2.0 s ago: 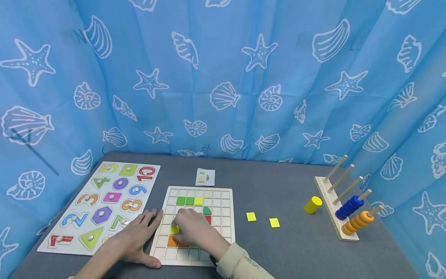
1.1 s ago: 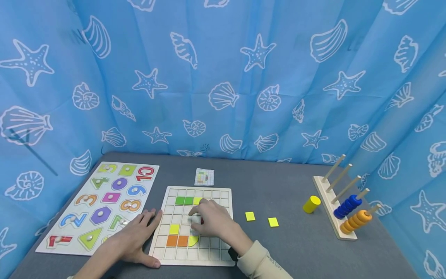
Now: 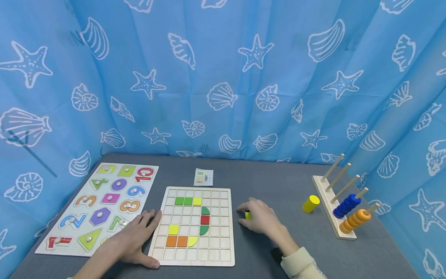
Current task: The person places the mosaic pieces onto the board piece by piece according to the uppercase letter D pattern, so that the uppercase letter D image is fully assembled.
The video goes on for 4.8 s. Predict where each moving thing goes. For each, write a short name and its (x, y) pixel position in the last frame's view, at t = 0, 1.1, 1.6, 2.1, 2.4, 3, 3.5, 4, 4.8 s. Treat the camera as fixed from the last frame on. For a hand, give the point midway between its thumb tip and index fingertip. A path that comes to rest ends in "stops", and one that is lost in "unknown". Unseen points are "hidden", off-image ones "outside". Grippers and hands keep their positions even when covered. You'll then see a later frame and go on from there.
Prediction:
yellow square mosaic tile: (248, 215) (248, 216) (247, 217) (245, 217) (242, 217) (232, 215) (216, 215) (196, 217) (176, 220)
right hand: (242, 217) (247, 220) (246, 221) (244, 221) (241, 220) (231, 218) (216, 218) (196, 219) (179, 222)

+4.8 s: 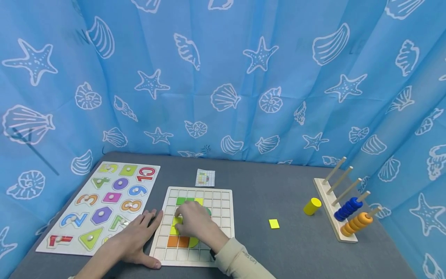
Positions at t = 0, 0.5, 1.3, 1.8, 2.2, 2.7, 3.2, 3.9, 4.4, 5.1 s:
yellow square mosaic tile: (274, 224) (274, 224) (274, 224) (274, 224) (274, 224) (274, 224) (274, 224) (274, 225) (270, 224) (257, 222)
right hand: (181, 222) (184, 218) (184, 221) (192, 217) (214, 217) (243, 222) (267, 227) (272, 227) (268, 227) (254, 225)

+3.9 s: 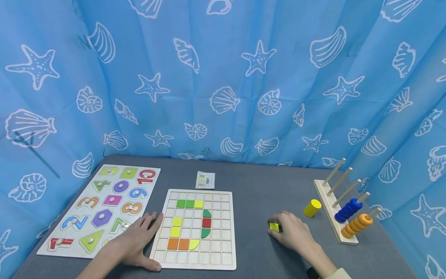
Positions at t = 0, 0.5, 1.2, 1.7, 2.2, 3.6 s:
yellow square mosaic tile: (274, 226) (270, 226) (257, 224) (237, 216) (208, 212) (181, 211)
right hand: (272, 229) (268, 229) (254, 227) (236, 218) (206, 213) (187, 212)

